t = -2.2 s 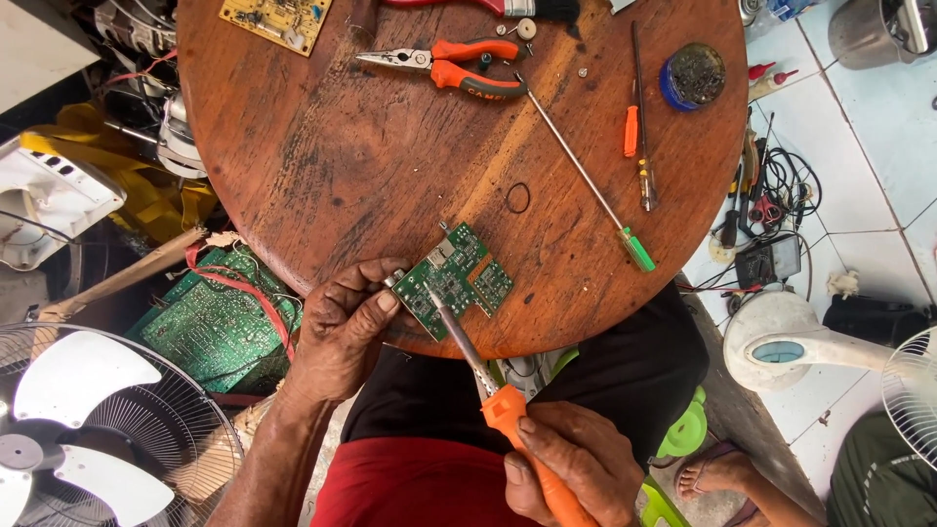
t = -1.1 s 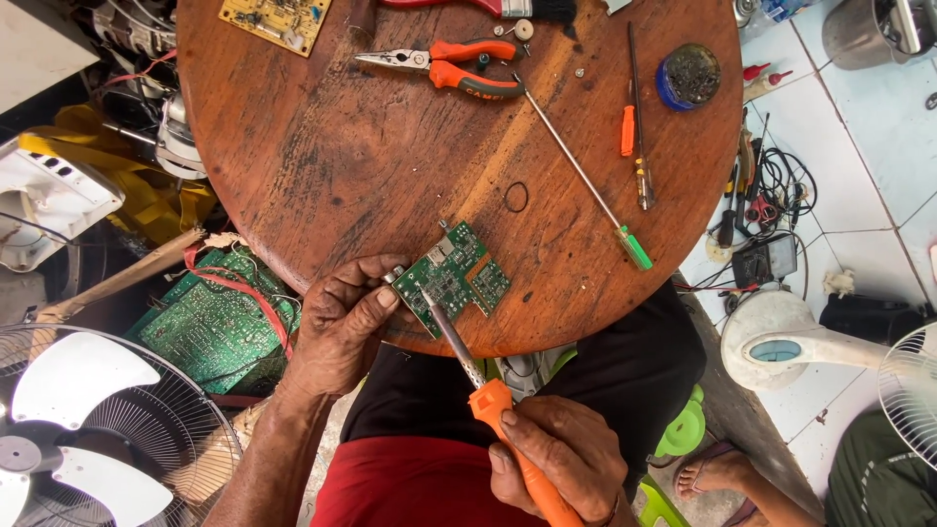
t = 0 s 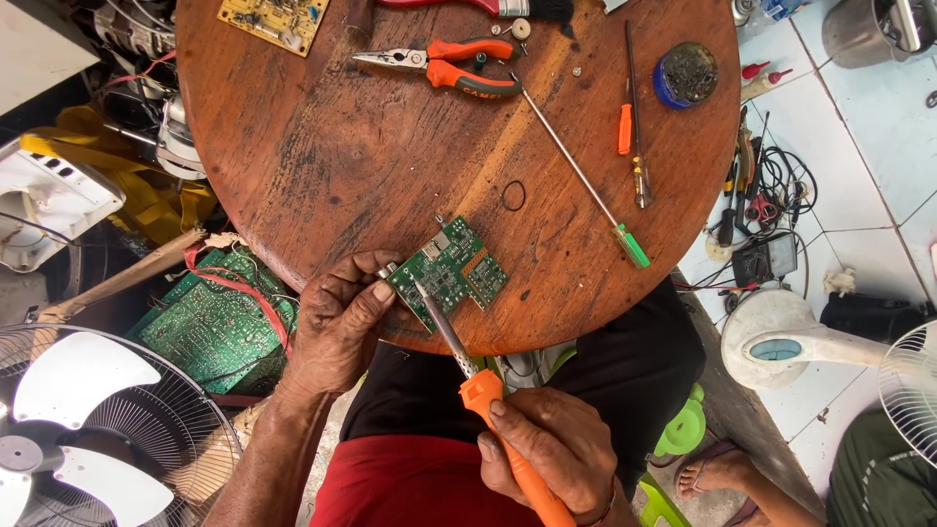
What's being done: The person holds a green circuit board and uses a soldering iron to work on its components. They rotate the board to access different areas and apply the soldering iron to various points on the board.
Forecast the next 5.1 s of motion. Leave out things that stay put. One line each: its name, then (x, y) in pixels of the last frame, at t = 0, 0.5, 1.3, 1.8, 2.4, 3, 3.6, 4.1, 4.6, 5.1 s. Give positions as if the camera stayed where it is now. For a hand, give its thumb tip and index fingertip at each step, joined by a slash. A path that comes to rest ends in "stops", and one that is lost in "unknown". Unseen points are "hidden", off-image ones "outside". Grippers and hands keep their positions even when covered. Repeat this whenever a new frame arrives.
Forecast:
small green circuit board: (447, 274) (446, 275) (447, 275) (446, 271) (448, 271) (456, 259) (454, 260) (455, 262) (458, 266) (433, 257)
orange-handled soldering iron: (482, 392) (491, 401) (498, 397) (491, 396) (496, 398) (498, 400) (504, 384) (496, 384) (483, 400) (570, 334)
left hand: (390, 290)/(402, 266) (389, 291)/(401, 264) (390, 291)/(401, 264) (391, 287)/(401, 260) (392, 289)/(402, 262) (397, 284)/(401, 264) (396, 289)/(408, 255) (397, 289)/(409, 256) (401, 294)/(403, 260) (375, 278)/(377, 257)
right hand: (485, 439)/(495, 407) (499, 447)/(513, 414) (517, 435)/(524, 399) (513, 436)/(523, 402) (512, 439)/(522, 410) (507, 443)/(522, 411) (518, 432)/(533, 394) (513, 434)/(534, 395) (489, 438)/(502, 408) (555, 391)/(570, 368)

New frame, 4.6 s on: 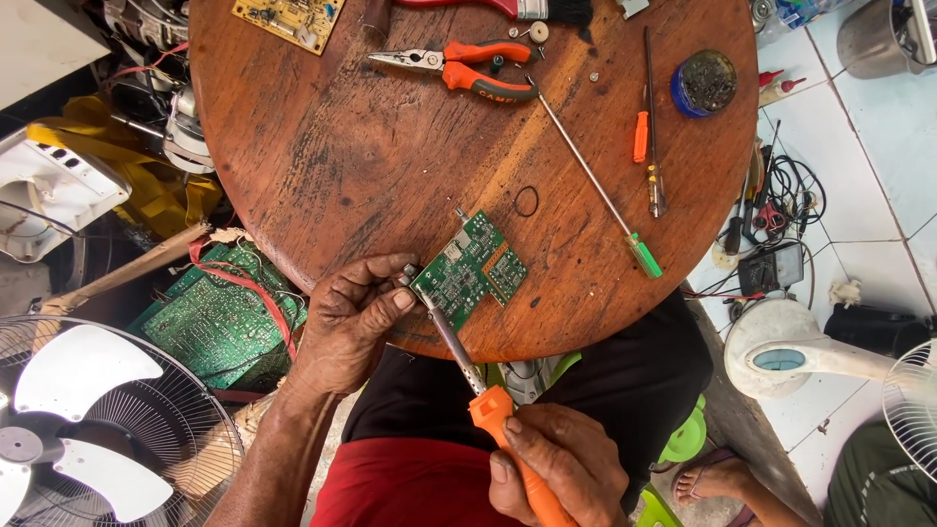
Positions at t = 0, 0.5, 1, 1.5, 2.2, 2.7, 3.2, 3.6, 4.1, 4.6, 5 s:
small green circuit board: (468, 269) (443, 259) (455, 246) (485, 281) (497, 323) (456, 272) (435, 249) (439, 241) (443, 230) (438, 238) (447, 240)
orange-handled soldering iron: (492, 408) (583, 344) (566, 394) (576, 303) (571, 281) (514, 242) (567, 387) (535, 422) (552, 425) (539, 422) (531, 422)
black RCA jack connector: (407, 275) (409, 277) (411, 278) (442, 319) (438, 351) (436, 326) (424, 316) (425, 302) (446, 294) (445, 303) hidden
left hand: (410, 296)/(413, 261) (384, 279)/(386, 257) (421, 307)/(409, 262) (452, 348)/(443, 303) (448, 381)/(445, 326) (446, 352)/(434, 305) (437, 333)/(426, 296) (429, 321)/(428, 285) (464, 315)/(432, 276) (464, 311)/(433, 295) (458, 310)/(440, 293)
right hand: (498, 447)/(511, 417) (566, 401)/(582, 379) (554, 465)/(574, 418) (498, 399)/(565, 334) (475, 398)/(560, 311) (466, 331)/(498, 271) (565, 472)/(572, 416) (536, 497)/(542, 445) (553, 499)/(562, 447) (551, 478)/(564, 440) (541, 476)/(557, 440)

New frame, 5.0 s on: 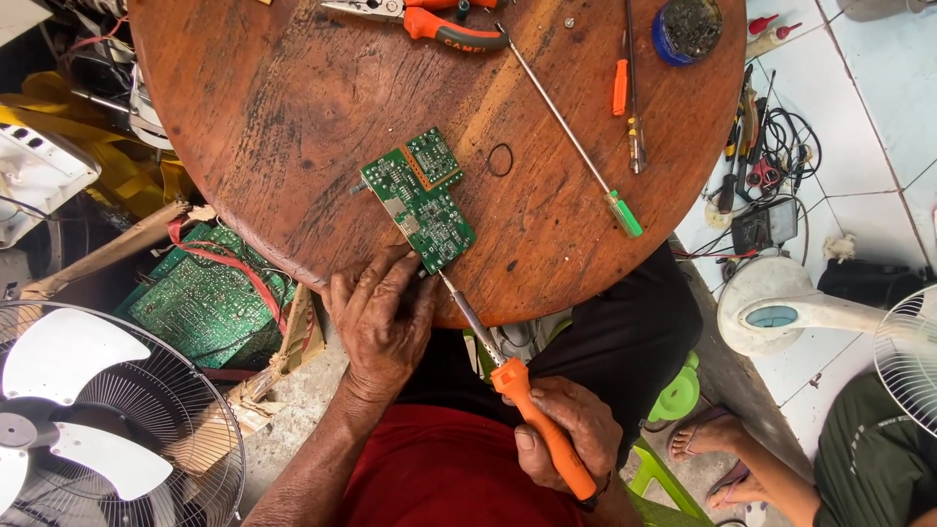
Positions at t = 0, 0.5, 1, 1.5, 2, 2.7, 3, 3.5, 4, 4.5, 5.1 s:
small green circuit board: (419, 201) (422, 200) (423, 199) (424, 200) (422, 201) (423, 198) (423, 196) (424, 197) (424, 197) (429, 199) (465, 244)
orange-handled soldering iron: (511, 379) (508, 375) (507, 372) (500, 376) (502, 373) (502, 368) (504, 365) (505, 365) (506, 367) (501, 370) (529, 233)
left hand: (434, 272)/(414, 256) (434, 273)/(419, 256) (432, 274)/(417, 256) (428, 276)/(418, 256) (430, 273)/(418, 256) (431, 271)/(416, 255) (429, 270)/(416, 255) (430, 270)/(417, 254) (428, 271)/(417, 254) (426, 273)/(417, 254) (439, 317)/(422, 275)
right hand: (521, 431)/(537, 395) (519, 425)/(533, 392) (518, 421)/(532, 388) (520, 424)/(532, 394) (513, 423)/(529, 394) (515, 417)/(529, 387) (522, 412)/(530, 379) (522, 411)/(530, 379) (522, 416)/(534, 385) (518, 416)/(529, 387) (474, 351)/(530, 288)

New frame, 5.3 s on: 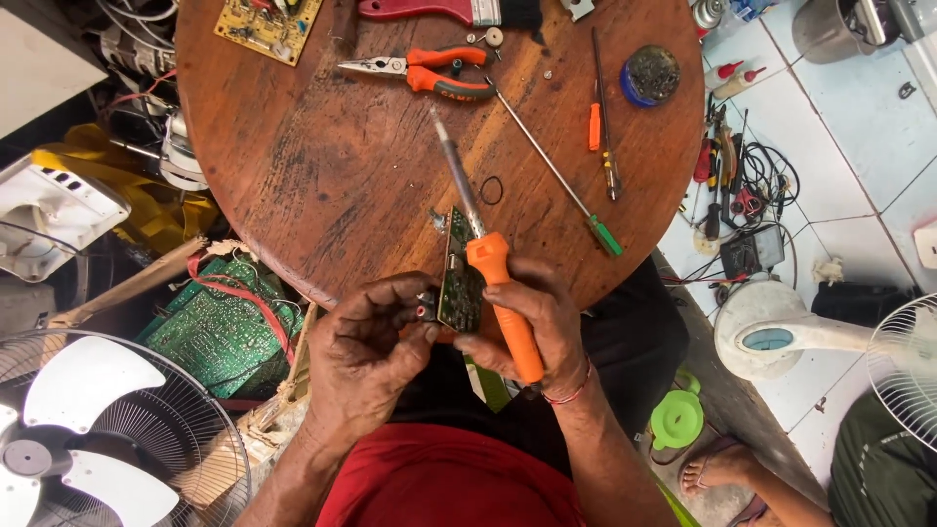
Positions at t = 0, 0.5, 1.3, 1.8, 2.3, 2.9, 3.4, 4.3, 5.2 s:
small green circuit board: (460, 274) (459, 270) (456, 261) (459, 256) (453, 247) (459, 251) (439, 242) (436, 290) (475, 294)
orange-handled soldering iron: (488, 255) (473, 240) (468, 231) (490, 225) (475, 257) (484, 260) (548, 379) (527, 406) (589, 242)
black RCA jack connector: (426, 306) (439, 295) (437, 281) (429, 278) (420, 277) (427, 282) (422, 290) (380, 285) (411, 310)
left hand: (435, 331)/(427, 287) (457, 320)/(442, 277) (463, 289)/(451, 258) (454, 294)/(447, 262) (441, 296)/(436, 247) (451, 302)/(443, 263) (435, 305)/(421, 267) (389, 295)/(393, 289) (414, 338)/(434, 289)
right hand: (461, 339)/(492, 290) (459, 327)/(480, 264) (461, 306)/(473, 254) (467, 300)/(487, 252) (454, 303)/(466, 283) (463, 301)/(478, 282) (561, 436)/(576, 395) (548, 457)/(554, 418) (564, 320)/(590, 284)

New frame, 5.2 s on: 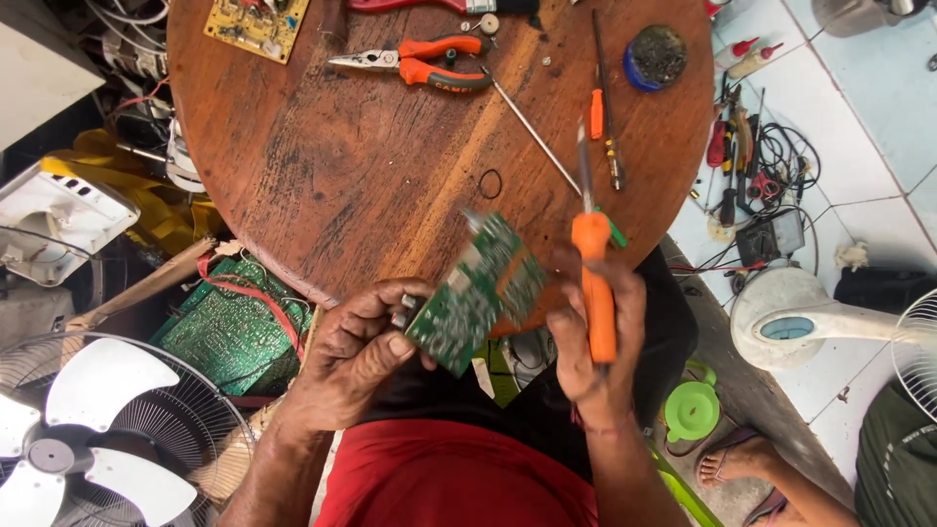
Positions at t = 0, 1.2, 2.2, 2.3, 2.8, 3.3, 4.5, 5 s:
small green circuit board: (473, 293) (543, 302) (491, 243) stops
orange-handled soldering iron: (591, 236) (666, 213) (587, 332) (561, 338) (546, 347) (706, 377) (561, 302) (648, 348)
black RCA jack connector: (407, 310) (423, 322) (413, 349) (425, 352) (449, 382) (434, 363) (471, 390) (440, 337)
left hand: (410, 340)/(431, 288) (426, 351)/(439, 297) (406, 388)/(423, 315) (423, 392)/(429, 321) (448, 406)/(450, 329) (422, 410)/(448, 306) (458, 419)/(469, 339) (416, 375)/(462, 285)
right hand: (566, 317)/(593, 280) (615, 276)/(679, 257) (538, 395)/(573, 407) (510, 409)/(546, 422) (483, 422)/(527, 437) (612, 416)/(669, 450) (507, 379)/(545, 384) (586, 404)/(615, 423)

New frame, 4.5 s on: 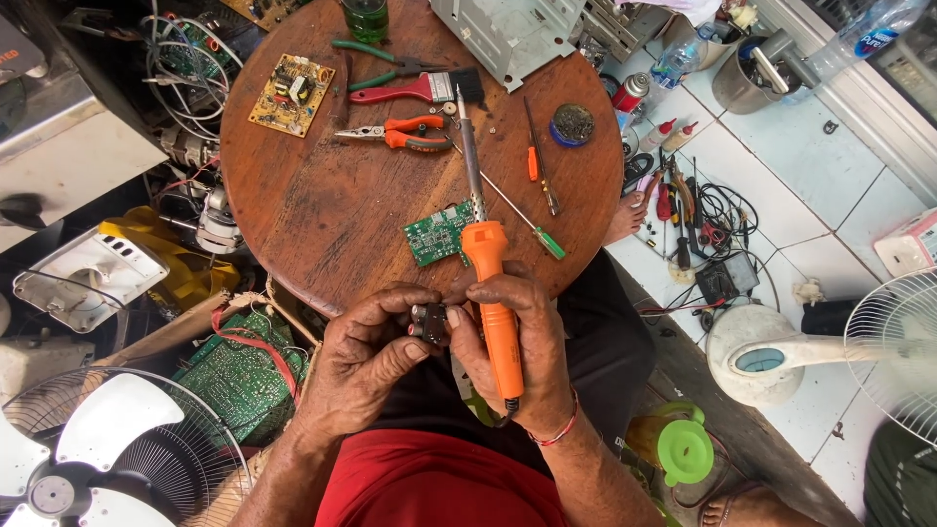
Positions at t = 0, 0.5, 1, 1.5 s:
orange-handled soldering iron: (485, 244) (552, 280) (587, 360) (572, 366)
black RCA jack connector: (430, 324) (408, 288) (397, 224) (381, 192)
left hand: (422, 349)/(432, 300) (389, 304)/(425, 258) (378, 243)/(411, 193) (352, 200)/(377, 216)
right hand: (457, 314)/(474, 295) (518, 333)/(534, 333) (559, 397)/(570, 394) (545, 401)/(551, 399)

